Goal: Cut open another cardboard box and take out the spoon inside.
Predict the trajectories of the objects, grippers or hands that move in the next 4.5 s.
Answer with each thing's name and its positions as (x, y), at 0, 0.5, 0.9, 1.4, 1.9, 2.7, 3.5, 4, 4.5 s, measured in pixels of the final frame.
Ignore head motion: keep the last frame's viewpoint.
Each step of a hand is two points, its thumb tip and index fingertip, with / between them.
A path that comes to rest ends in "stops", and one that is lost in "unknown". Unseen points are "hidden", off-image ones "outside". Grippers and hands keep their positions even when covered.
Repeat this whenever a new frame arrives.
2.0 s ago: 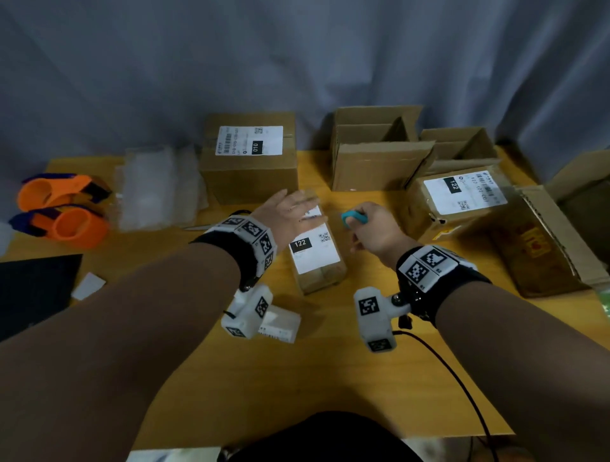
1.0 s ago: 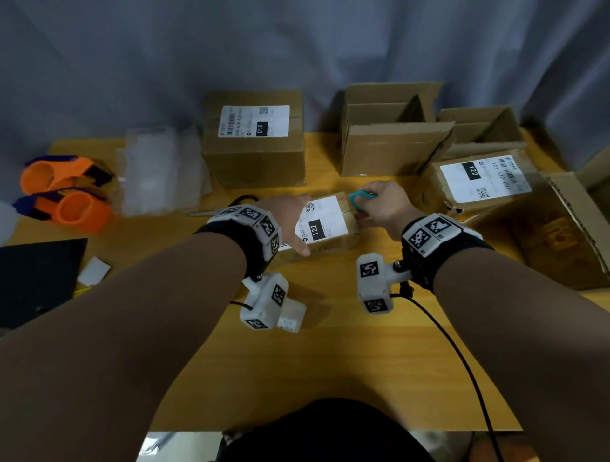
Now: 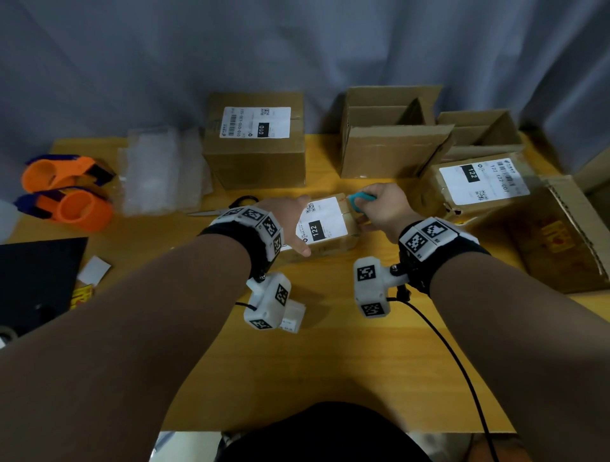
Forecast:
small cardboard box with 122 label: (318, 226) (320, 226) (321, 225) (318, 224) (307, 227) (301, 230) (315, 228) stops
small teal box cutter: (360, 199) (364, 205) (371, 217) (347, 211) (267, 216) (285, 218) (332, 214) (365, 211) (365, 213)
left hand: (310, 254)/(306, 195) (310, 254)/(306, 195) (311, 252)/(306, 194) (308, 252)/(295, 185) (278, 251)/(261, 205) (275, 252)/(262, 204) (299, 246)/(292, 192) stops
right hand: (357, 198)/(354, 193) (365, 206)/(355, 201) (368, 217)/(363, 211) (342, 214)/(334, 196) (274, 217)/(266, 213) (300, 215)/(284, 210) (346, 213)/(328, 205) (380, 211)/(363, 205) (386, 213)/(366, 207)

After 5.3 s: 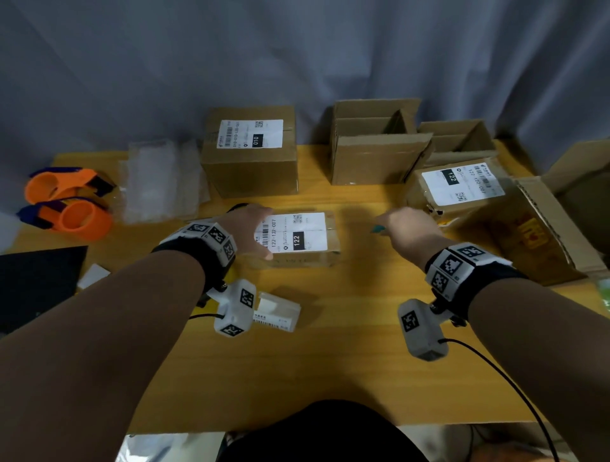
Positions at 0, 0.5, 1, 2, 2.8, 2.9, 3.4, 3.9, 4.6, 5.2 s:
small cardboard box with 122 label: (295, 239) (295, 256) (292, 259) (292, 259) (294, 230) (295, 231) (284, 234) (297, 228) (294, 235) (299, 233)
small teal box cutter: (378, 229) (350, 274) (356, 280) stops
left hand: (273, 257)/(270, 208) (271, 264)/(272, 225) (274, 250)/(271, 231) (282, 254)/(276, 227) (278, 243)/(300, 219) (278, 243)/(303, 223) (274, 252)/(283, 230) (281, 235)/(273, 240) (280, 255)/(256, 210) (282, 261)/(269, 210)
right hand: (393, 229)/(379, 226) (345, 263)/(351, 263) (313, 247)/(321, 224) (322, 245)/(316, 230) (332, 214)/(325, 209) (326, 219)/(318, 199) (319, 220)/(300, 216) (341, 222)/(319, 207) (329, 220)/(325, 223) (342, 226)/(338, 224)

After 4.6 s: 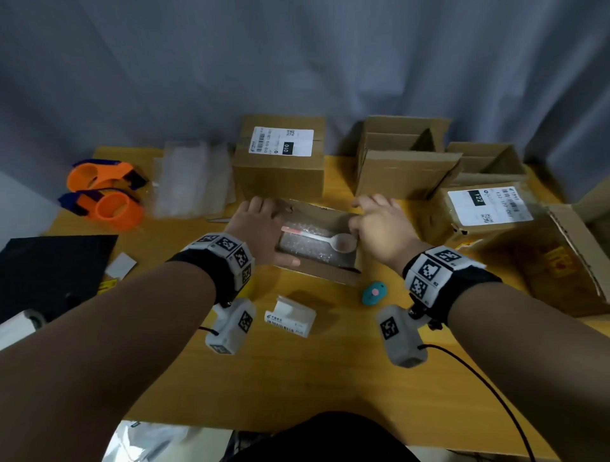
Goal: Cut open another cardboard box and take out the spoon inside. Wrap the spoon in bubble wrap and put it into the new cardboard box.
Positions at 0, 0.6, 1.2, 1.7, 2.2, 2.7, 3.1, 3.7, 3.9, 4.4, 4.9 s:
small cardboard box with 122 label: (317, 242) (323, 241) (318, 239) (312, 235) (316, 234) (319, 238) (314, 231) (305, 227) (310, 228) (338, 199) (431, 261)
white spoon: (322, 238) (322, 238) (322, 238) (322, 238) (349, 229) (326, 216) (242, 185) (207, 231) (213, 232) (203, 233) (203, 233)
left hand: (302, 260)/(282, 214) (303, 266)/(294, 216) (298, 276)/(289, 206) (336, 252)/(342, 235) (349, 244)/(345, 242) (326, 216)/(324, 216) (250, 151)/(245, 156) (232, 234)/(238, 229) (239, 238)/(239, 235) (250, 228)/(246, 232) (340, 230)/(338, 229)
right hand: (353, 230)/(348, 233) (365, 237)/(361, 235) (344, 278)/(346, 209) (343, 276)/(348, 206) (343, 275)/(348, 205) (341, 275)/(352, 206) (319, 244)/(322, 206) (293, 253)/(313, 237) (306, 267)/(320, 239) (357, 229)/(354, 224) (455, 280)/(430, 269)

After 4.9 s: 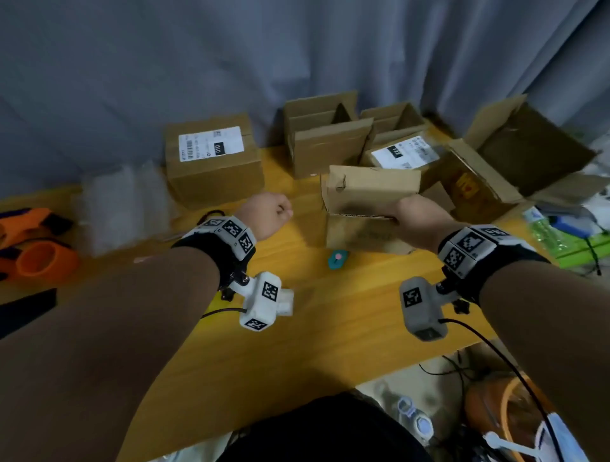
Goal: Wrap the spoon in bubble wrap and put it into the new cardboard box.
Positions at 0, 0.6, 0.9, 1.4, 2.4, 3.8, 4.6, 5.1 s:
small cardboard box with 122 label: (374, 210) (412, 237) (407, 223) stops
white spoon: (152, 257) (152, 257) (152, 257) (152, 257) hidden (166, 257) (160, 195) (148, 175)
open plain cardboard box: (324, 135) (324, 135) (325, 131) (321, 151) (243, 221) (242, 203) stops
small bubble wrap sheet: (116, 208) (116, 208) (116, 208) (116, 208) (116, 208) (116, 208) (113, 204) (42, 178)
left hand: (291, 209)/(289, 208) (331, 186)/(328, 189) (309, 148)/(301, 120) (306, 152)/(298, 159) (214, 238)/(205, 223) (111, 235)/(84, 229) (138, 253)/(137, 242) outside
right hand: (396, 220)/(375, 219) (374, 202)/(390, 212) (363, 147)/(363, 154) (370, 123)/(370, 124) (295, 202)/(278, 171) (169, 248)/(171, 246) (156, 205)/(160, 201) (103, 155)/(121, 184)

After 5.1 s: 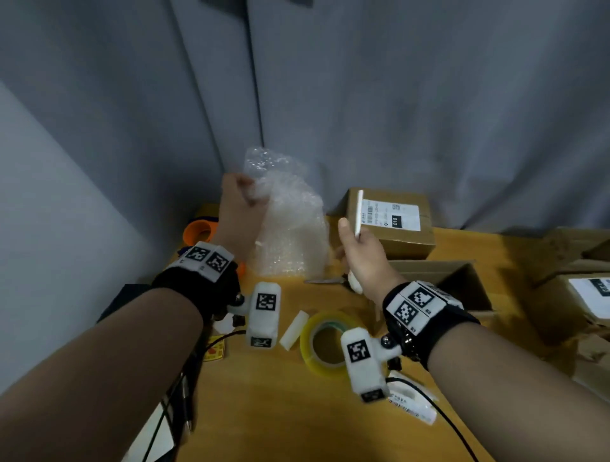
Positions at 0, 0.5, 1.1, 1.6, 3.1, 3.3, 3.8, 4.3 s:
white spoon: (357, 238) (422, 227) (406, 249) (351, 202) (348, 202) (380, 213) (463, 240) (493, 234)
small bubble wrap sheet: (286, 217) (366, 226) (369, 271) (329, 232) (305, 215) (347, 219) (421, 243) (448, 248)
left hand: (265, 197)/(251, 178) (353, 275)/(340, 266) (371, 252)/(367, 264) (292, 240)/(288, 242) (294, 202)/(294, 205) (349, 211)/(343, 218) (452, 222)/(443, 226) (493, 250)/(473, 223)
right hand: (342, 217)/(338, 240) (380, 227)/(398, 219) (375, 251)/(388, 249) (342, 215)/(344, 211) (338, 192)/(332, 211) (367, 203)/(365, 207) (449, 226)/(443, 228) (514, 213)/(498, 208)

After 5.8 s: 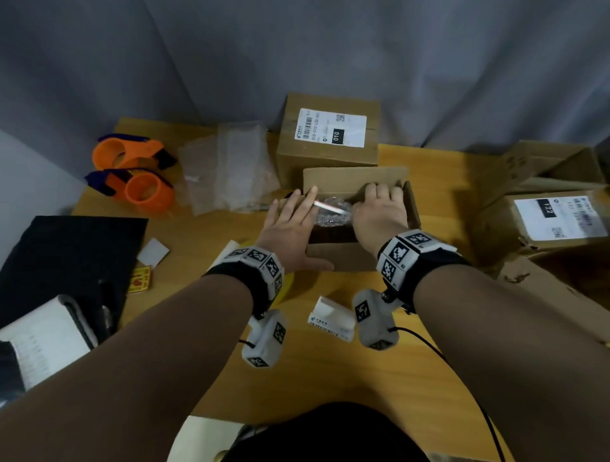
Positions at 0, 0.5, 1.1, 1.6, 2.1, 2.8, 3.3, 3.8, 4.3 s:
small bubble wrap sheet: (335, 213) (336, 225) (349, 226) (349, 226) (349, 226) (349, 226) hidden hidden hidden
large bubble wrap sheet: (244, 165) (244, 165) (244, 165) (230, 152) (205, 158) (324, 29) hidden (414, 209) (421, 209)
left hand: (334, 267)/(318, 201) (335, 263)/(320, 194) (256, 202)/(248, 188) (242, 208)/(230, 172) (211, 153)/(210, 155) outside outside unknown
right hand: (358, 209)/(363, 208) (339, 224)/(340, 225) (329, 171)/(327, 181) (333, 153)/(333, 156) (341, 158)/(340, 159) (353, 19)/outside unknown

